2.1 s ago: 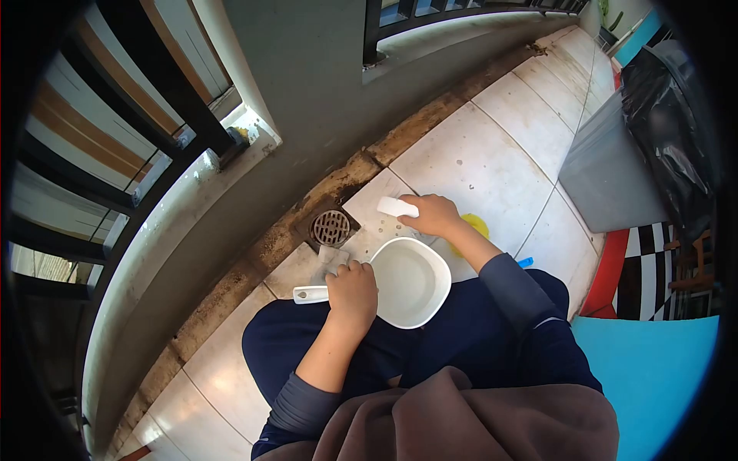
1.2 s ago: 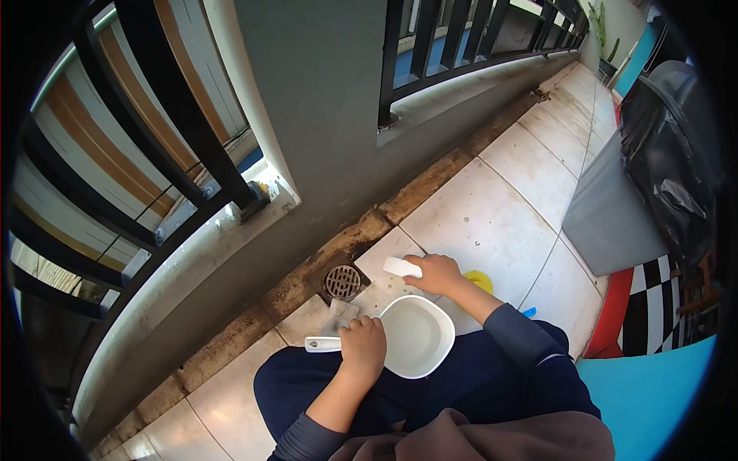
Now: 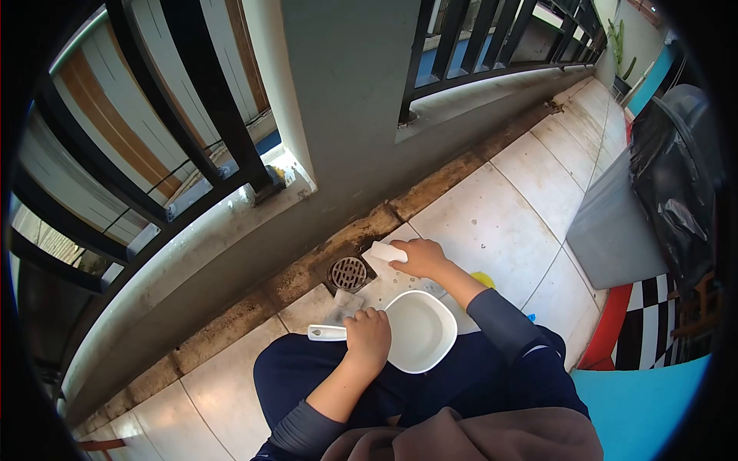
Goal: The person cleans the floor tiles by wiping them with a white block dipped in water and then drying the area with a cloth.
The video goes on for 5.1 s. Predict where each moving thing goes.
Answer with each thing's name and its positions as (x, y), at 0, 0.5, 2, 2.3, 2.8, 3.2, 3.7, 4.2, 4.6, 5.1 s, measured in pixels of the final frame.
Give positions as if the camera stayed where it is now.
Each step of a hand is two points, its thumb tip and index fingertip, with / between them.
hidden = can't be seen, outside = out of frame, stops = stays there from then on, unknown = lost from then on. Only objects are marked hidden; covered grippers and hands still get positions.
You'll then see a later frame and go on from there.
white rectangular block: (391, 254) (381, 247) (392, 269) (395, 271) (403, 259) (395, 268) (406, 237) (371, 276) (367, 309) (378, 305)
small grayish-white cloth: (434, 280) (434, 280) (434, 280) (434, 280) (434, 280) (434, 280) (434, 280) (434, 280) (426, 269) (410, 239)
left hand: (376, 327)/(374, 322) (377, 329)/(374, 323) (377, 327)/(374, 322) (377, 327)/(374, 322) (375, 328)/(373, 323) (377, 327)/(374, 322) (383, 311)/(371, 303) (386, 282)/(387, 274) (374, 314)/(382, 312) (387, 311)/(391, 307)
right hand: (395, 266)/(395, 246) (383, 264)/(385, 244) (399, 277)/(397, 258) (404, 276)/(401, 256) (407, 272)/(406, 253) (404, 275)/(401, 255) (405, 252)/(409, 233) (426, 256)/(412, 258) (422, 287)/(420, 265) (402, 260)/(405, 233)

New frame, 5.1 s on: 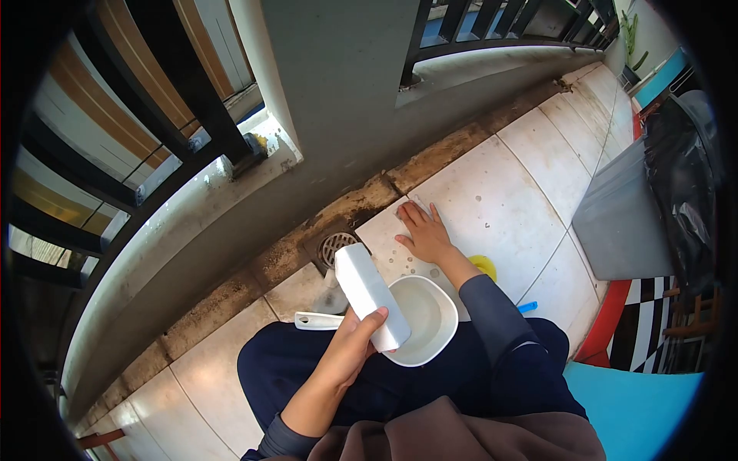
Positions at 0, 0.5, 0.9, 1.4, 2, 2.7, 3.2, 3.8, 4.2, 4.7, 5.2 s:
white rectangular block: (371, 296) (377, 299) (378, 296) (376, 304) (378, 297) (370, 312) (376, 331) (381, 325) (386, 329) (384, 326) (384, 321)
small grayish-white cloth: (408, 214) (425, 241) (409, 208) (431, 233) (409, 212) (399, 216) (410, 246) (396, 232) (397, 239) (398, 246) hidden
left hand: (382, 306)/(386, 297) (388, 308)/(391, 300) (390, 306)/(391, 297) (386, 313)/(390, 305) (387, 306)/(390, 301) (383, 340)/(356, 323) (367, 361)/(352, 324) (375, 356)/(360, 320) (379, 358)/(364, 324) (380, 357)/(363, 323) (379, 351)/(362, 318)
right hand: (399, 237)/(404, 208) (416, 268)/(419, 235) (396, 235)/(405, 201) (419, 264)/(425, 227) (399, 242)/(404, 209) (390, 241)/(392, 212) (408, 271)/(401, 245) (397, 260)/(390, 234) unknown

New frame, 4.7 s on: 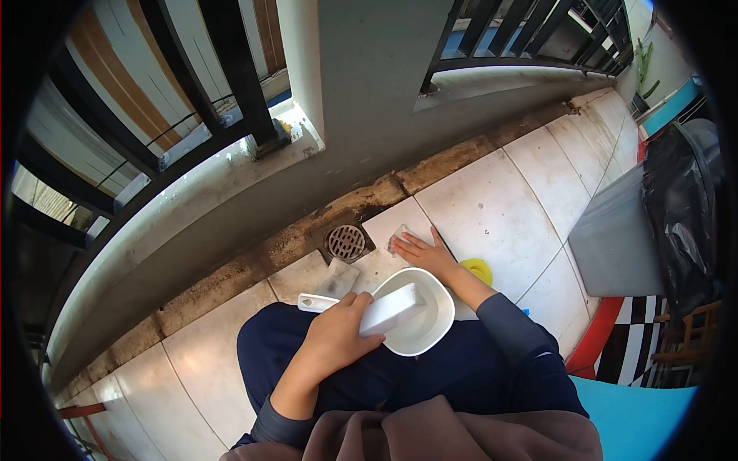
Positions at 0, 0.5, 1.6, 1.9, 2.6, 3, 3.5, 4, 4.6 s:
white rectangular block: (387, 310) (387, 305) (387, 309) (391, 310) (391, 310) (391, 309) (394, 312) (379, 293) (380, 295)
small grayish-white cloth: (402, 242) hidden (400, 244) (394, 228) (409, 229) (408, 217) (416, 213) hidden hidden

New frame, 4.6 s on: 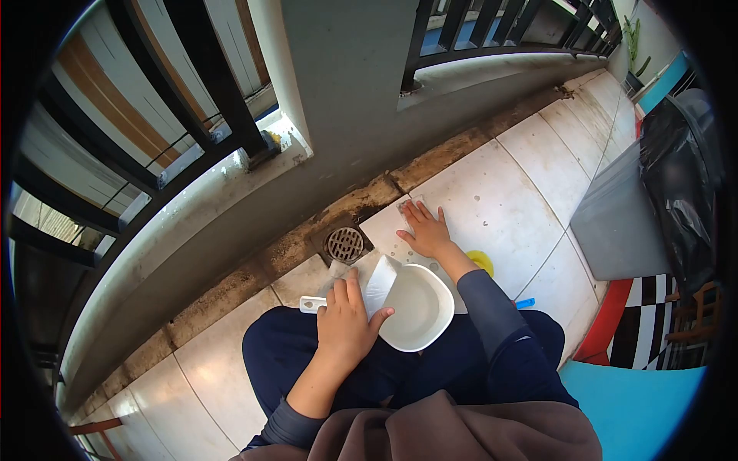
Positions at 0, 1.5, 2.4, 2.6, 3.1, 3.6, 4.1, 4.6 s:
white rectangular block: (376, 293) (366, 279) (366, 279) (366, 279) (375, 287) (389, 289) (402, 293) (393, 290)
small grayish-white cloth: hidden hidden hidden (416, 233) (409, 235) (403, 236) (392, 237) (374, 231)
left hand: (392, 311)/(355, 271) (333, 388)/(487, 361) (318, 392)/(461, 345) (424, 338)/(393, 286) (378, 327)/(354, 290) (395, 325)/(372, 301) (409, 314)/(399, 299) (405, 310)/(393, 291)

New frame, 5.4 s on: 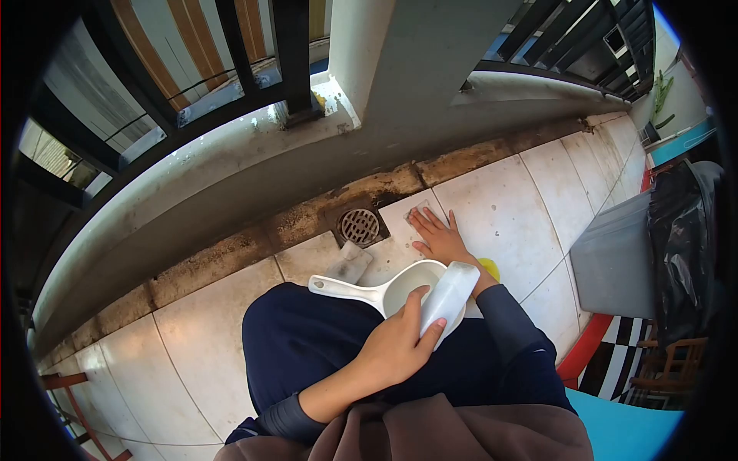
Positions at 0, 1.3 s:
small grayish-white cloth: (420, 217) (430, 200)
right hand: (416, 243)/(413, 217) (422, 220)/(424, 198)

